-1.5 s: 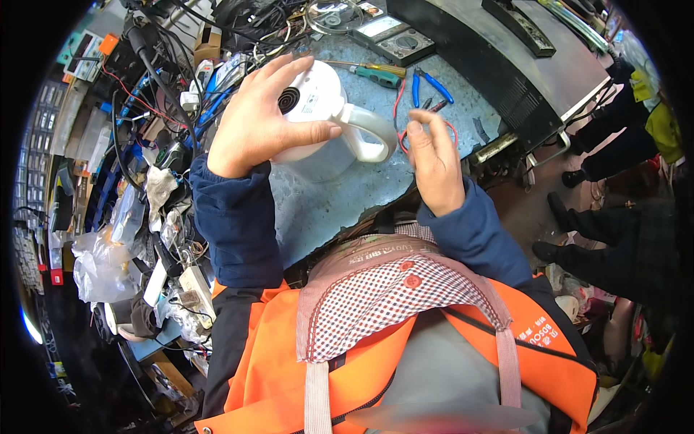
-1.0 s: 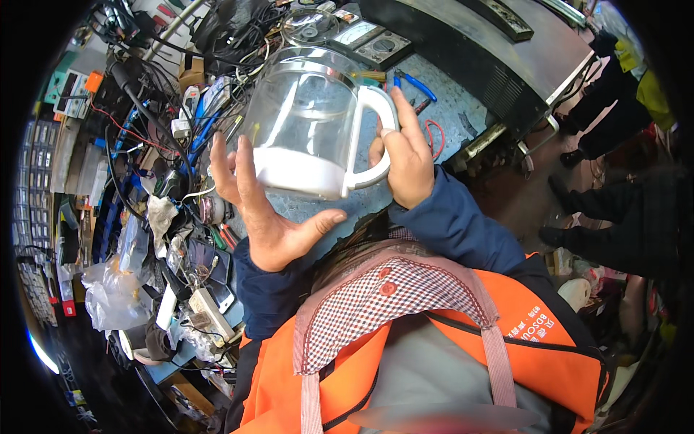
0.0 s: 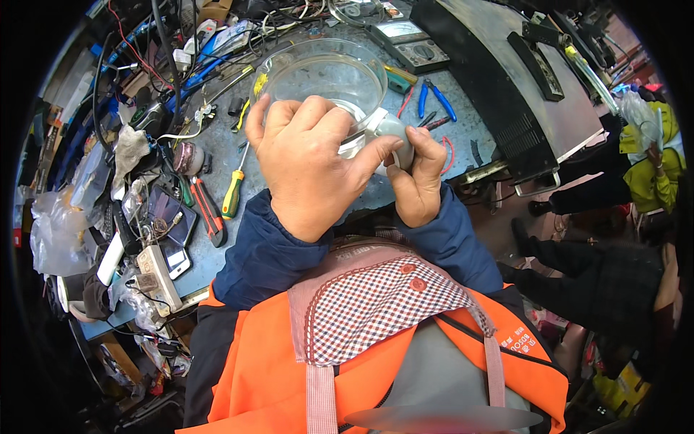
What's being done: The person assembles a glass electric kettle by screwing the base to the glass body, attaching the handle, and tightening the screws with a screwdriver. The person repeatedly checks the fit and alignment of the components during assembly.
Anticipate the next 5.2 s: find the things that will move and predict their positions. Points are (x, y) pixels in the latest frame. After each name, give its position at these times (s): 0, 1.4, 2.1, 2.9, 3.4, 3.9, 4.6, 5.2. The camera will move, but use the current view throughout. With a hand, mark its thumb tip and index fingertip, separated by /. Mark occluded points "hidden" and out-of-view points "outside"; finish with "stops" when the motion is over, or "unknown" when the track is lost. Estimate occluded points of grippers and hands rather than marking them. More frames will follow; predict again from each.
glass electric kettle with white base and handle: (325, 103) (322, 98) (324, 98) (323, 118) (323, 116) (326, 125) (326, 116) (320, 117)
left hand: (382, 141)/(348, 131) (363, 137)/(348, 138) (366, 139)/(346, 140) (290, 74)/(309, 57) (290, 77)/(311, 61) (290, 76)/(310, 61) (289, 71)/(307, 55) (290, 67)/(307, 53)
right hand: (391, 169)/(406, 129) (380, 145)/(395, 117) (392, 113)/(388, 119) (394, 136)/(399, 107) (396, 104)/(387, 117) (399, 110)/(383, 106) (392, 140)/(401, 107) (397, 130)/(379, 130)

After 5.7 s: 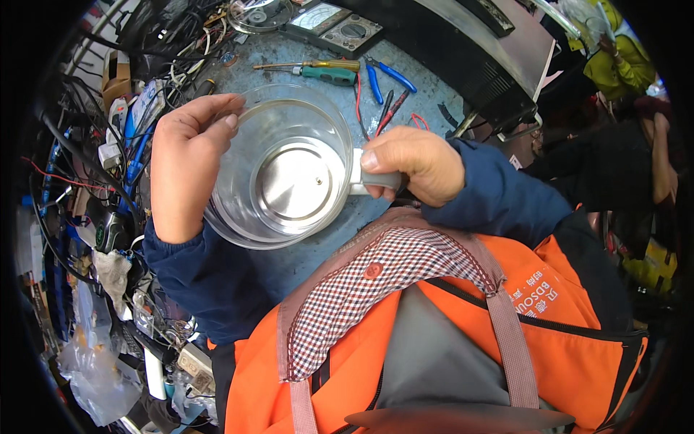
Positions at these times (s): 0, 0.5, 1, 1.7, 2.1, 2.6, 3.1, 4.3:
glass electric kettle with white base and handle: (284, 171) (265, 140) (273, 159) (282, 158) (299, 144) (315, 150) (280, 123) (273, 115)
left hand: (233, 117)/(238, 102) (308, 186)/(266, 145) (349, 202)/(316, 202) (239, 94)/(238, 45) (256, 101)/(270, 73) (262, 104)/(281, 68) (167, 58)/(197, 33) (142, 75)/(188, 70)
right hand: (364, 153)/(366, 188) (340, 170)/(321, 207) (347, 163)/(338, 201) (357, 109)/(348, 138) (367, 96)/(356, 100) (375, 90)/(367, 94) (343, 31)/(340, 65) (352, 101)/(335, 78)

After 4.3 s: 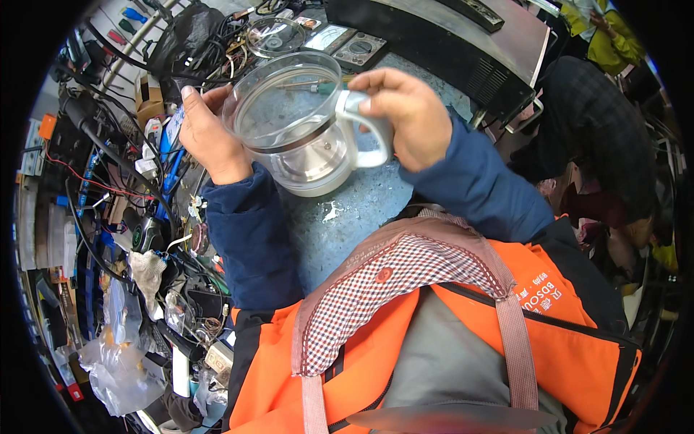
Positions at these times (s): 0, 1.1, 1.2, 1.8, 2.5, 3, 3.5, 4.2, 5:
glass electric kettle with white base and handle: (298, 125) (297, 158) (294, 160) (287, 162) (284, 155) (282, 156) (278, 155) (286, 163) (240, 145)
left hand: (180, 93)/(220, 90) (241, 221)/(280, 222) (232, 224)/(265, 226) (257, 203)/(263, 217) (271, 177)/(264, 206) (275, 211)/(262, 218) (221, 198)/(237, 178) (289, 231)/(278, 223) (210, 202)/(215, 205)
right hand: (363, 106)/(348, 89) (312, 130)/(299, 79) (309, 148)/(296, 90) (322, 143)/(331, 131) (318, 139)/(323, 130) (314, 134)/(321, 127) (313, 132)/(317, 126) (345, 68)/(344, 64) (410, 154)/(405, 131)

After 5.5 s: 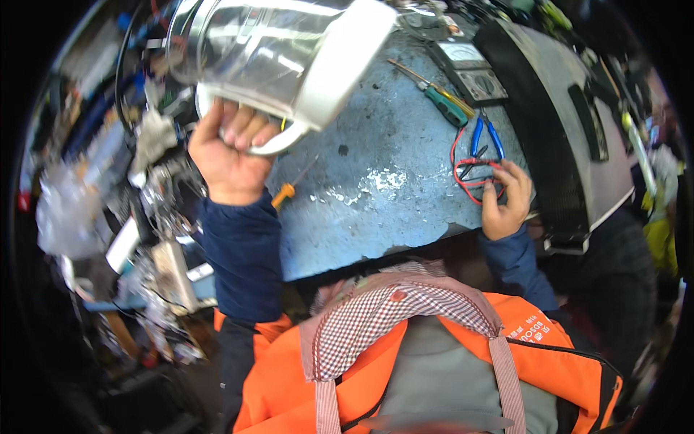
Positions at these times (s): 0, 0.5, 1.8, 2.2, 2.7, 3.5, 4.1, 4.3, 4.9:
glass electric kettle with white base and handle: (276, 60) (346, 52) (440, 148) (457, 175) (204, 59) (426, 217) (429, 228) (406, 181) (40, 172)
left hand: (211, 102)/(214, 128) (278, 92)/(286, 106) (367, 154)/(379, 165) (220, 203)/(214, 185) (29, 268)/(29, 239) (306, 190)/(308, 205) (205, 288)/(190, 240) (258, 287)/(222, 252) (104, 193)/(106, 216)
right hand: (492, 184)/(496, 172) (492, 176)/(500, 170) (479, 256)/(568, 188) (532, 279)/(524, 178) (428, 273)/(414, 207) (495, 295)/(494, 216) (504, 290)/(457, 225) (474, 259)/(429, 214) (393, 266)/(366, 246)

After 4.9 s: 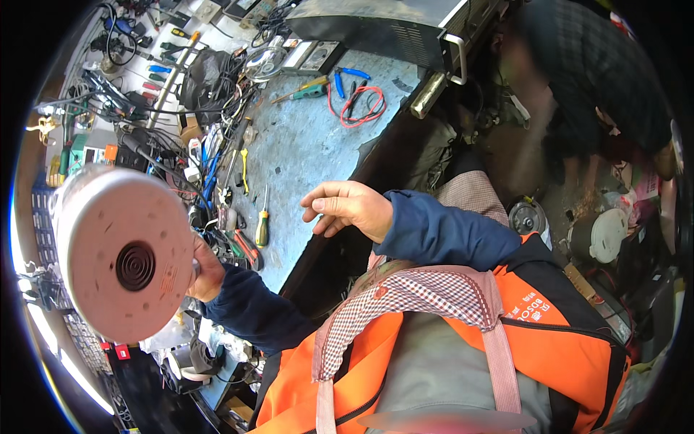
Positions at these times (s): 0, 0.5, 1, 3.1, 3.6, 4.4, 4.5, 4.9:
glass electric kettle with white base and handle: (121, 247) (164, 179) (272, 177) (228, 168) (236, 166) (282, 133) (283, 132) (287, 137)
left hand: (155, 251)/(158, 259) (169, 229)/(161, 221) (234, 264)/(199, 264) (215, 188)/(209, 187) (219, 184)/(218, 186) (254, 160)/(259, 155) (254, 163)/(256, 161) (262, 168)/(252, 162)
right hand: (314, 203)/(303, 207) (315, 203)/(304, 205) (328, 188)/(298, 174) (459, 194)/(458, 189) (469, 198)/(466, 196) (409, 160)/(405, 153) (374, 122)/(370, 116) (325, 89)/(322, 71)

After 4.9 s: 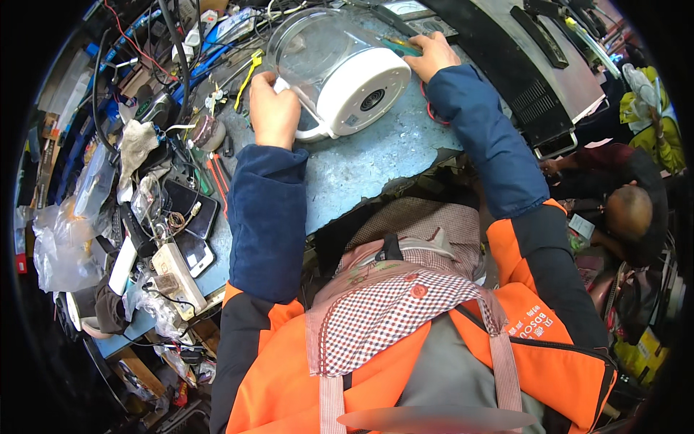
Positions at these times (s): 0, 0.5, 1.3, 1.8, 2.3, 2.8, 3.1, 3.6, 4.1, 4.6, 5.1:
glass electric kettle with white base and handle: (334, 74) (331, 75) (316, 74) stops
green-handled screwdriver: (401, 47) (406, 69) (471, 139) (464, 134) (443, 123) (441, 121) (452, 121) stops
left hand: (282, 90)/(270, 75) (269, 51)/(260, 53) (275, 50)/(254, 45) stops
right hand: (404, 56)/(411, 38) (396, 72)/(402, 54) (468, 153)/(482, 138) (446, 154)/(464, 140) (430, 148)/(442, 128) (423, 143)/(440, 127) (427, 134)/(459, 116) (433, 133)/(462, 113) (445, 132)/(465, 112) (446, 139)/(459, 116) (440, 140)/(459, 115)

